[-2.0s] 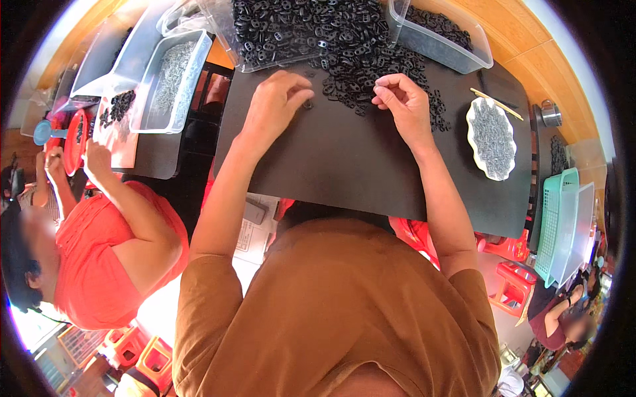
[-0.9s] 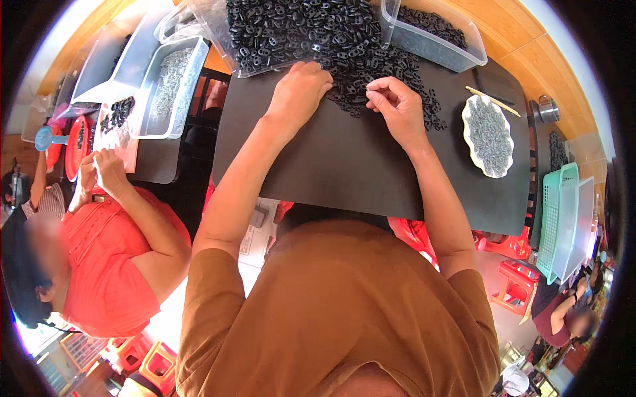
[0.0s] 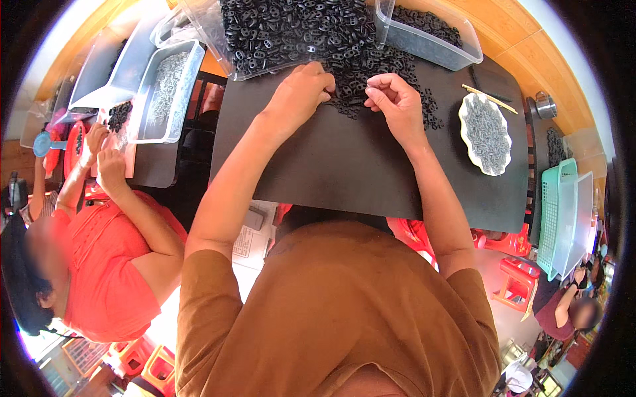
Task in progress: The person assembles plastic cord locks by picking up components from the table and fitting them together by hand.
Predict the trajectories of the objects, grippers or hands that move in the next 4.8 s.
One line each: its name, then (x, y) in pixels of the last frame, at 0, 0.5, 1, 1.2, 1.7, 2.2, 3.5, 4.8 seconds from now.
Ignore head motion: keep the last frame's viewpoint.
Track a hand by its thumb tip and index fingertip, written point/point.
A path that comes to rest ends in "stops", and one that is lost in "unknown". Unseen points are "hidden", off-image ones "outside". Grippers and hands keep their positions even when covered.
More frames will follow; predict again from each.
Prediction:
black oval plastic cord lock: hidden (345, 81) (355, 92) (355, 93) (356, 112) (363, 125) (363, 129) hidden
left hand: (328, 94)/(329, 85) (339, 83)/(342, 78) (346, 93)/(350, 85) (347, 96)/(350, 88) (350, 114)/(352, 106) (357, 128)/(361, 118) (356, 131)/(360, 125) (344, 117)/(348, 110)
right hand: (370, 91)/(368, 86) (367, 93)/(365, 88) (361, 99)/(362, 93) (360, 100)/(363, 96) (357, 118)/(363, 113) (369, 129)/(372, 122) (367, 133)/(369, 128) (379, 115)/(380, 111)

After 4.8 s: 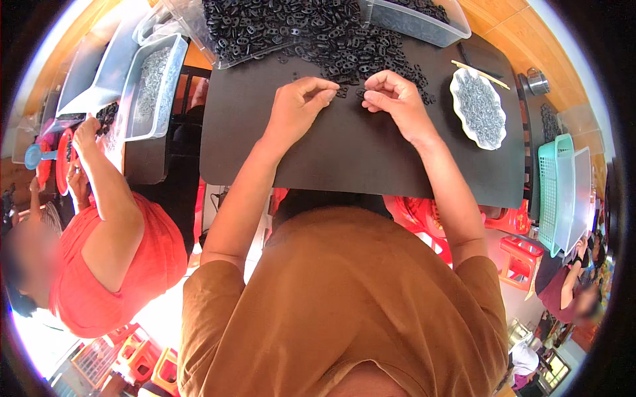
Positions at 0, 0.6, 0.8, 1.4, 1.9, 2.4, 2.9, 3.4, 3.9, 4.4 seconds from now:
left hand: (332, 97)/(336, 90) (307, 89)/(306, 77) (308, 89)/(311, 79) (314, 85)/(314, 76) (331, 84)/(329, 80) (322, 76)/(321, 73) (334, 74)/(337, 66) (336, 78)/(339, 68) stops
right hand: (368, 92)/(368, 88) (406, 64)/(408, 61) (455, 78)/(457, 72) (469, 99)/(471, 97) (468, 101)/(469, 100) (476, 99)/(478, 98) (385, 75)/(384, 72) (350, 76)/(353, 72) stops

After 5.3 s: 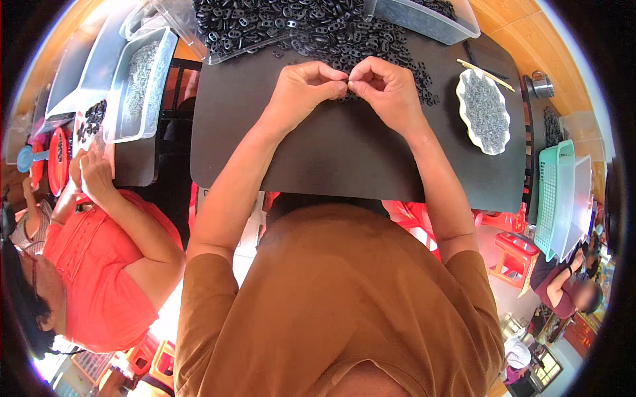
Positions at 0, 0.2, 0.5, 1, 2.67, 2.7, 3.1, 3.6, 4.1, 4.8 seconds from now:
black oval plastic cord lock: hidden hidden hidden hidden hidden hidden (293, 65) (321, 71) (349, 80) (339, 81)
left hand: (341, 86)/(343, 80) (337, 75)/(339, 69) (339, 75)/(340, 67) (342, 76)/(343, 69) (346, 79)/(346, 78) (346, 79)/(346, 78) (327, 100)/(331, 89) (310, 72)/(310, 64) (342, 80)/(347, 72) (337, 83)/(334, 69)
right hand: (351, 83)/(352, 80) (353, 78)/(354, 72) (353, 72)/(353, 70) (351, 70)/(352, 74) (352, 75)/(354, 78) (351, 75)/(353, 77) (361, 87)/(361, 85) (365, 83)/(362, 78) (361, 82)/(357, 78) (349, 88)/(347, 83)

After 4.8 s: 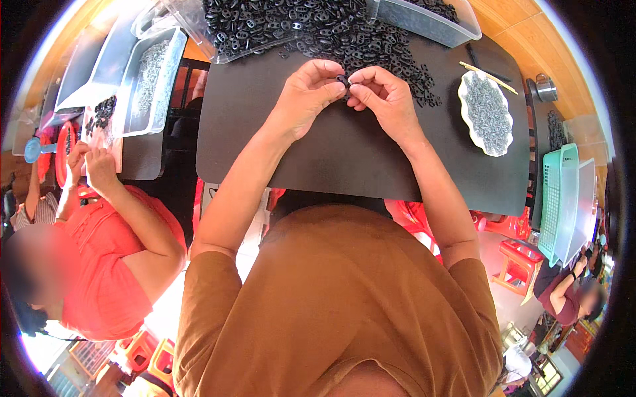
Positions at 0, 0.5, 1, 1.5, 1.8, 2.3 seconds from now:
black oval plastic cord lock: (343, 81) (345, 77) (346, 83) (350, 87) (363, 104) (369, 112)
left hand: (340, 84)/(338, 70) (336, 78)/(338, 65) (341, 89)/(345, 75) (344, 92)/(350, 79) (353, 105)/(357, 97) (360, 114)/(366, 107)
right hand: (353, 88)/(351, 84) (355, 87)/(354, 81) (353, 93)/(354, 87) (353, 95)/(357, 91) (360, 110)/(367, 103) (369, 118)/(374, 106)

